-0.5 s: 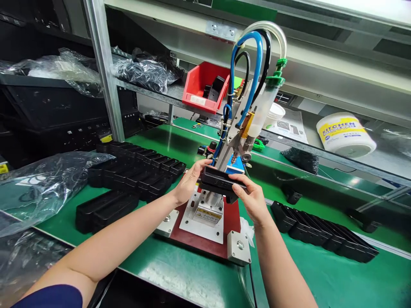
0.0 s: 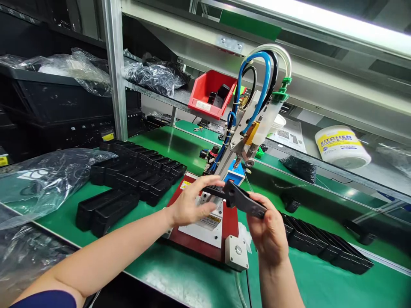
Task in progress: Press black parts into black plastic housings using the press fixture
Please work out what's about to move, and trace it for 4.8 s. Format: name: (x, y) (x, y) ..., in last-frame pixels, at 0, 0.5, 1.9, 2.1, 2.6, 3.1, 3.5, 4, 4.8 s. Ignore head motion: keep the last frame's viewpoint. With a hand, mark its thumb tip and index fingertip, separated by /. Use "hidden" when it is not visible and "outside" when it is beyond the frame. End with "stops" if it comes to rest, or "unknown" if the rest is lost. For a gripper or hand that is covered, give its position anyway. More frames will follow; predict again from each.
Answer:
black plastic housing: (243, 199) (243, 213) (228, 187) (227, 187) (227, 187) (224, 187) (225, 186) (222, 183) (184, 228)
black ribbed faceplate: (215, 191) (215, 191) (225, 194) (224, 195) (225, 196) (222, 193) (222, 193) (220, 190) hidden
left hand: (218, 208)/(221, 178) (233, 228)/(239, 217) (223, 172)/(223, 177) (221, 173)/(224, 175) (218, 174)/(221, 174) (214, 171)/(215, 174) (212, 170)/(207, 184) (197, 161)/(215, 172) (173, 239)/(168, 229)
right hand: (266, 210)/(251, 195) (238, 216)/(217, 223) (234, 190)/(233, 177) (239, 184)/(233, 178) (242, 182)/(231, 179) unknown

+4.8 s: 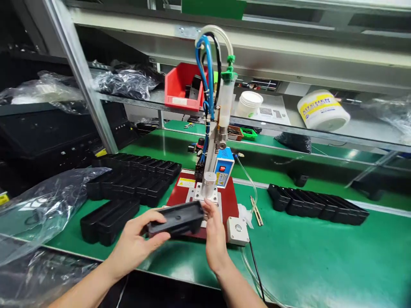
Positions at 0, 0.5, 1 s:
black plastic housing: (178, 218) (160, 158) (166, 195)
left hand: (168, 229)/(163, 223) (157, 155)/(150, 156) (154, 172)/(160, 174)

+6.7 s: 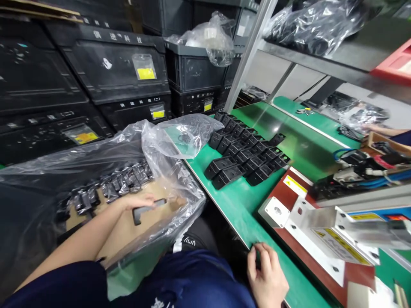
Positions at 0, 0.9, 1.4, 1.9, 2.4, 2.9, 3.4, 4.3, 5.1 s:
black plastic housing: (148, 209) (281, 259) (276, 264) (285, 274) (297, 278) (314, 302) (306, 281) (307, 277) (328, 295)
white wiping cloth: hidden outside outside outside outside outside outside (334, 297) outside
left hand: (163, 197)/(162, 197) (305, 266)/(287, 218) (301, 238)/(287, 227) (316, 288)/(308, 237) (331, 299)/(308, 241) outside/(320, 256) outside/(311, 249) outside/(320, 255) outside/(326, 255)
right hand: (253, 250)/(255, 245) (269, 289)/(279, 276) (268, 292)/(272, 287) (268, 297)/(275, 292) outside/(289, 299) outside/(407, 306) outside outside outside

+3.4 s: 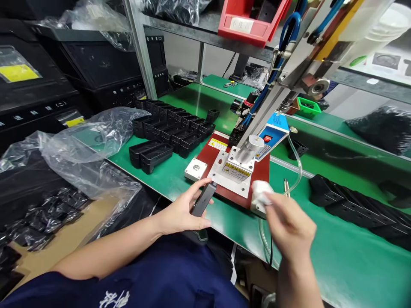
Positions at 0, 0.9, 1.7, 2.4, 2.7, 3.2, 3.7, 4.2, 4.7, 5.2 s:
black plastic housing: (203, 204) (207, 200) (204, 203) (186, 201) (193, 199) (205, 221) (194, 230) (189, 230) (188, 231) (195, 231)
black ribbed faceplate: hidden hidden hidden hidden hidden (203, 217) (195, 224) hidden hidden hidden
white wiping cloth: (261, 194) (219, 203) (282, 186) (273, 188) stops
left hand: (211, 227)/(211, 181) (212, 223)/(216, 181) (210, 227)/(214, 178) (162, 200)/(201, 191) (193, 205)/(193, 168) (173, 186)/(190, 187) (178, 207)/(182, 189) (173, 197)/(181, 198) (178, 199)/(183, 200) (186, 213)/(190, 209)
right hand: (267, 204)/(264, 195) (225, 218)/(214, 205) (283, 197)/(281, 184) (253, 223)/(252, 212) (198, 236)/(204, 209) (234, 226)/(223, 218) (213, 220)/(199, 226) (212, 227)/(180, 233) (206, 229)/(187, 233) (203, 230)/(204, 222)

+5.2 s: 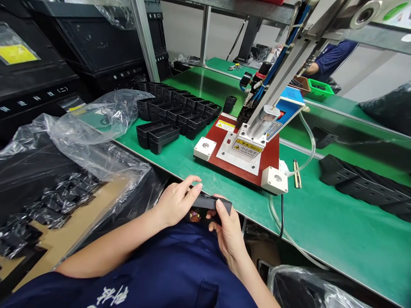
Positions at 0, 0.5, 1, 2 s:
black plastic housing: (209, 203) (210, 203) (209, 201) (286, 124)
left hand: (200, 184)/(203, 183) (198, 180)/(203, 185) (194, 177)/(201, 182) (274, 117)/(265, 92)
right hand: (217, 200)/(216, 197) (232, 199)/(218, 196) (238, 200)/(222, 191) (307, 133)/(323, 109)

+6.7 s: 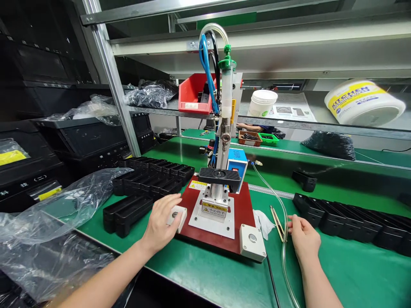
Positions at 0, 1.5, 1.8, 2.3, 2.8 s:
clear air hose: (285, 218) (282, 210) stops
left hand: (180, 214)/(184, 203) (170, 224)/(172, 214) (153, 212)/(157, 214) (164, 213)/(167, 216) (166, 211)/(168, 218)
right hand: (293, 215)/(287, 218) (254, 230)/(254, 230) (309, 234)/(312, 251) (308, 240)/(314, 260) (308, 240)/(317, 261)

